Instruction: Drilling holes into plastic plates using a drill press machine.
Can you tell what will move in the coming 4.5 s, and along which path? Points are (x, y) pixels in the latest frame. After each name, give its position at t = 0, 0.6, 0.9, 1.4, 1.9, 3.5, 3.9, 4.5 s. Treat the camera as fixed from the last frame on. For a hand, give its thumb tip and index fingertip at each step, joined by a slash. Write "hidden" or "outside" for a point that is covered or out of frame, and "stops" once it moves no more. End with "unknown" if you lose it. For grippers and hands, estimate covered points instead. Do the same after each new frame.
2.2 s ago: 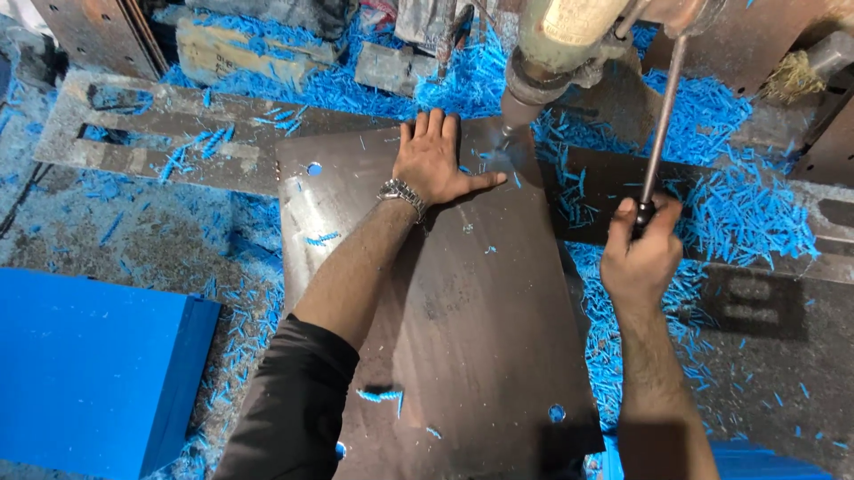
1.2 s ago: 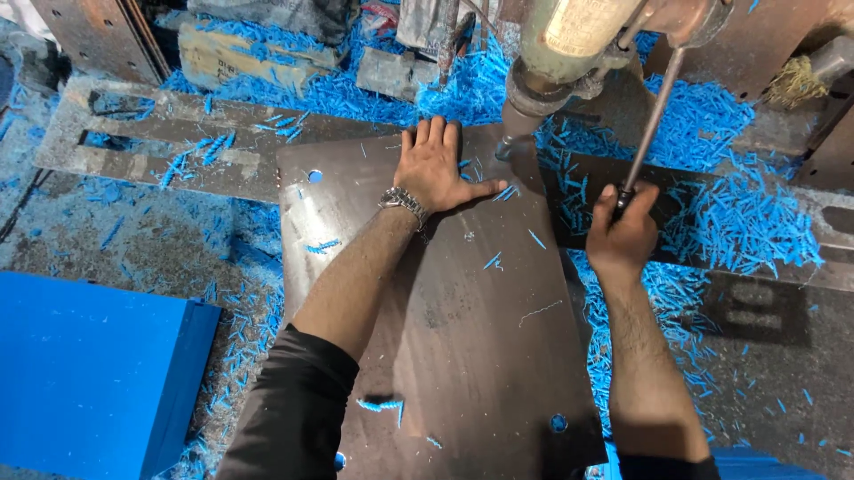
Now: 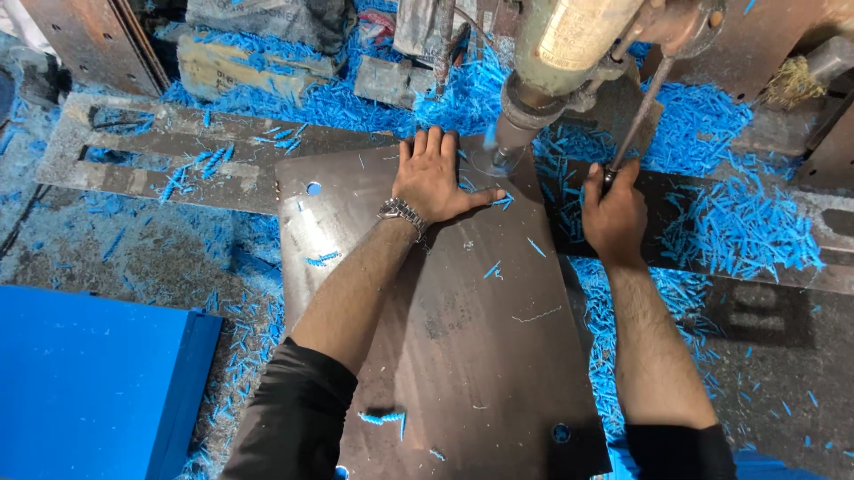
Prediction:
drill press feed lever with black knob: (638, 120) (638, 111) (637, 107) (635, 102) (635, 94) (643, 63) (637, 61) hidden
right hand: (599, 169)/(618, 168) (595, 155)/(622, 152) (595, 149)/(629, 143) (595, 128)/(628, 122) (596, 113)/(634, 106) (630, 56)/(608, 58) (626, 61)/(613, 41) (589, 63)/(597, 56)

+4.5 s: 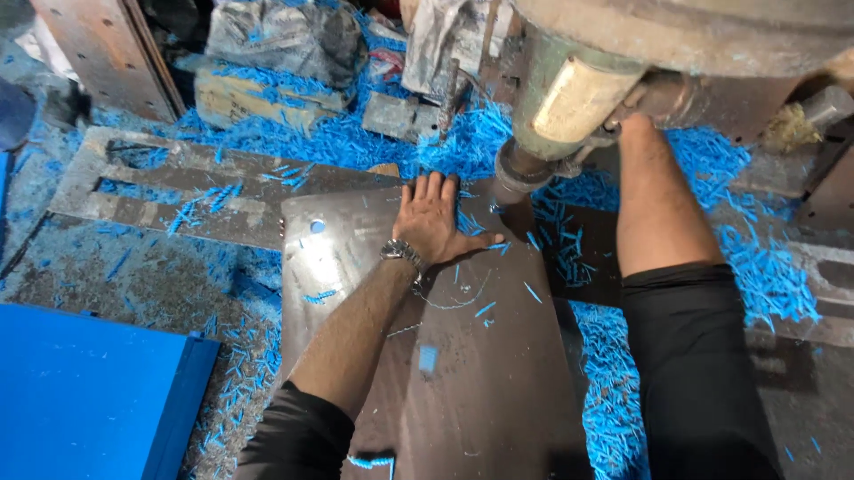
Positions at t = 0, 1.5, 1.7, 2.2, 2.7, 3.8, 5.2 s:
brown metal template plate stacked on blue plastic plates: (426, 364) (417, 384) (408, 387) (427, 376) (359, 374) (395, 380) (408, 350)
left hand: (497, 246)/(453, 183) (592, 345)/(564, 282) outside/(637, 445) outside outside (237, 428)/(238, 406) (320, 343)/(285, 311)
right hand: (588, 109)/(596, 103) (712, 408)/(685, 406) (701, 407)/(677, 405) (516, 309)/(528, 284) (498, 328)/(524, 307) outside/(563, 436) (550, 447)/(570, 395)

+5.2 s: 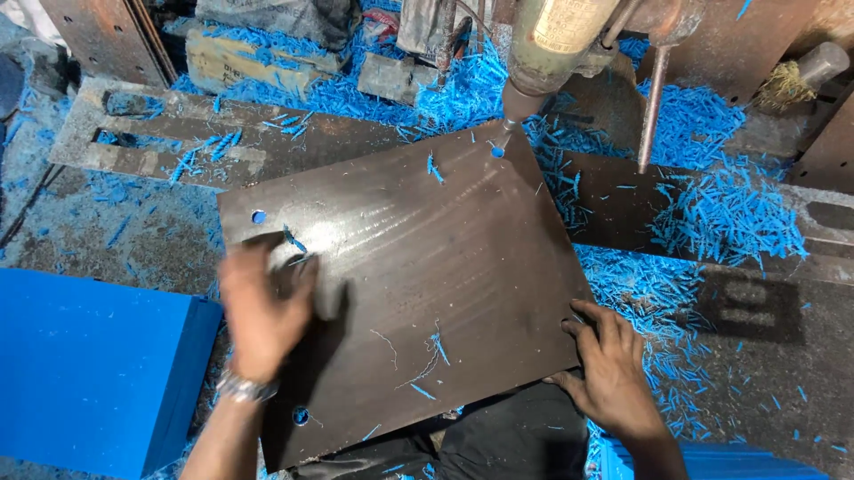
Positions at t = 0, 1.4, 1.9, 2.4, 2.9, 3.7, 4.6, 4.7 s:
drill press feed lever with black knob: (651, 107) (651, 107) (654, 110) (642, 95) (698, 132) (686, 131) (676, 128) (674, 129)
left hand: (321, 270)/(286, 237) (502, 180)/(450, 126) stops
right hand: (545, 376)/(566, 326) (548, 374)/(570, 323) (797, 150)/(786, 148) (840, 137)/(812, 154) (706, 195)/(720, 190) (684, 202)/(701, 193) (665, 206)/(678, 199) (665, 208)/(679, 201)

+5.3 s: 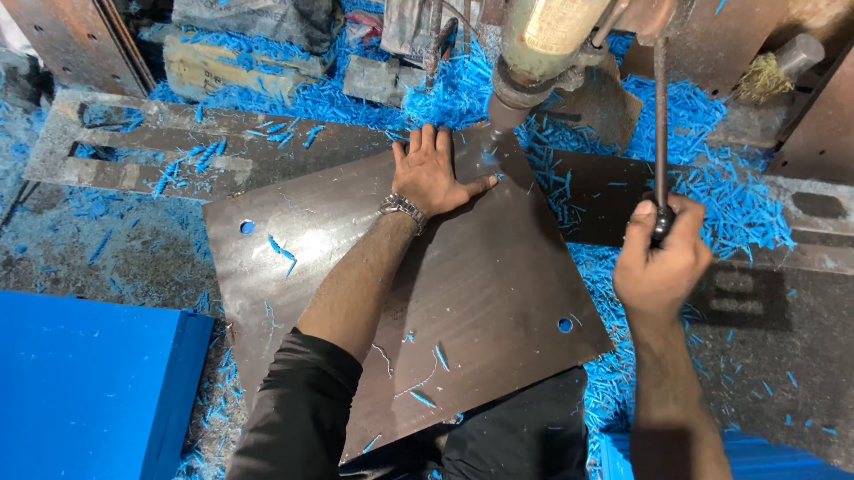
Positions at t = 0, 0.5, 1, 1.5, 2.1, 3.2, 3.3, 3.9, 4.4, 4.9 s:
drill press feed lever with black knob: (660, 133) (660, 126) (651, 123) (641, 128) (635, 128) (628, 116) (625, 114) (619, 107) (618, 103) (617, 101)
right hand: (649, 206)/(660, 201) (641, 202)/(651, 203) (628, 195)/(642, 197) (614, 194)/(631, 194) (606, 193)/(619, 193) (588, 177)/(612, 176) (587, 176)/(616, 172) (579, 161)/(609, 157) (578, 150)/(612, 145) (574, 143)/(606, 138)

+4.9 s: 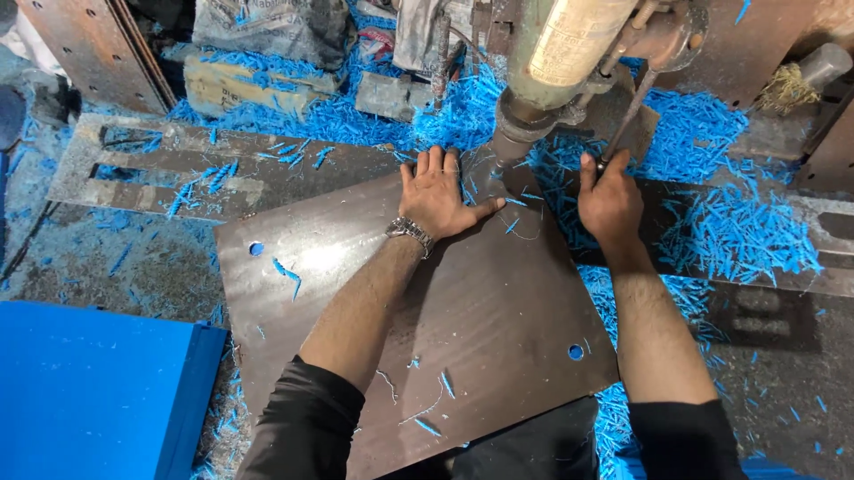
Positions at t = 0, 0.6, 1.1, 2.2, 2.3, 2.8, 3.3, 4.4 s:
drill press feed lever with black knob: (627, 117) (624, 111) (622, 103) (628, 89) (626, 88) (625, 84) hidden (660, 132)
right hand: (584, 160)/(617, 154) (583, 141)/(620, 133) (586, 123)/(622, 112) (592, 106)/(627, 84) (596, 92)/(621, 78) (627, 64)/(612, 59) (609, 62)/(597, 58) outside/(852, 0)

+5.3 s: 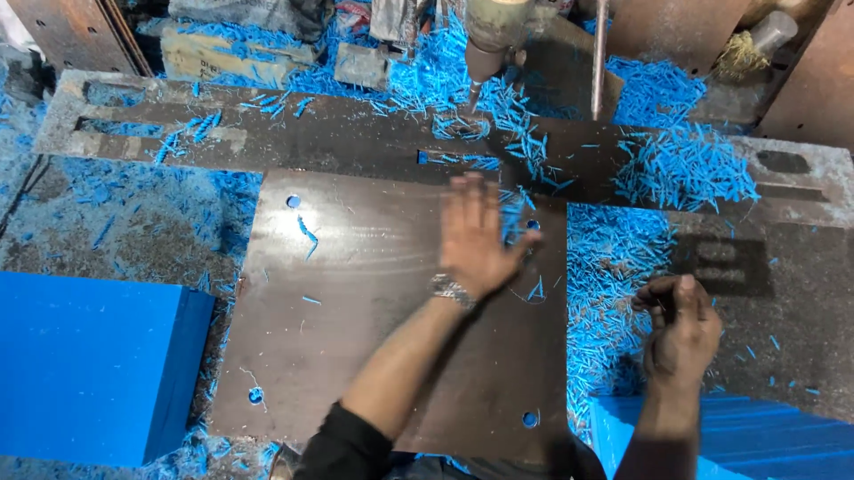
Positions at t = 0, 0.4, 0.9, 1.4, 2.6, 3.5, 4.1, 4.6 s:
brown metal template plate stacked on blue plastic plates: (400, 311) (394, 308) (400, 310) (398, 288) (414, 233) (414, 303) (425, 263) (423, 262)
left hand: (542, 239)/(500, 186) (563, 407)/(564, 363) (381, 438)/(368, 380) (318, 389)/(324, 344) (314, 303)/(326, 259) (285, 257)/(269, 240) (295, 212)/(277, 214) (342, 187)/(313, 169)
right hand: (689, 281)/(660, 289) (635, 271)/(620, 274) (552, 211)/(566, 190) (569, 264)/(592, 252) (582, 225)/(606, 224) (574, 438)/(578, 423) (550, 409)/(587, 379) unknown

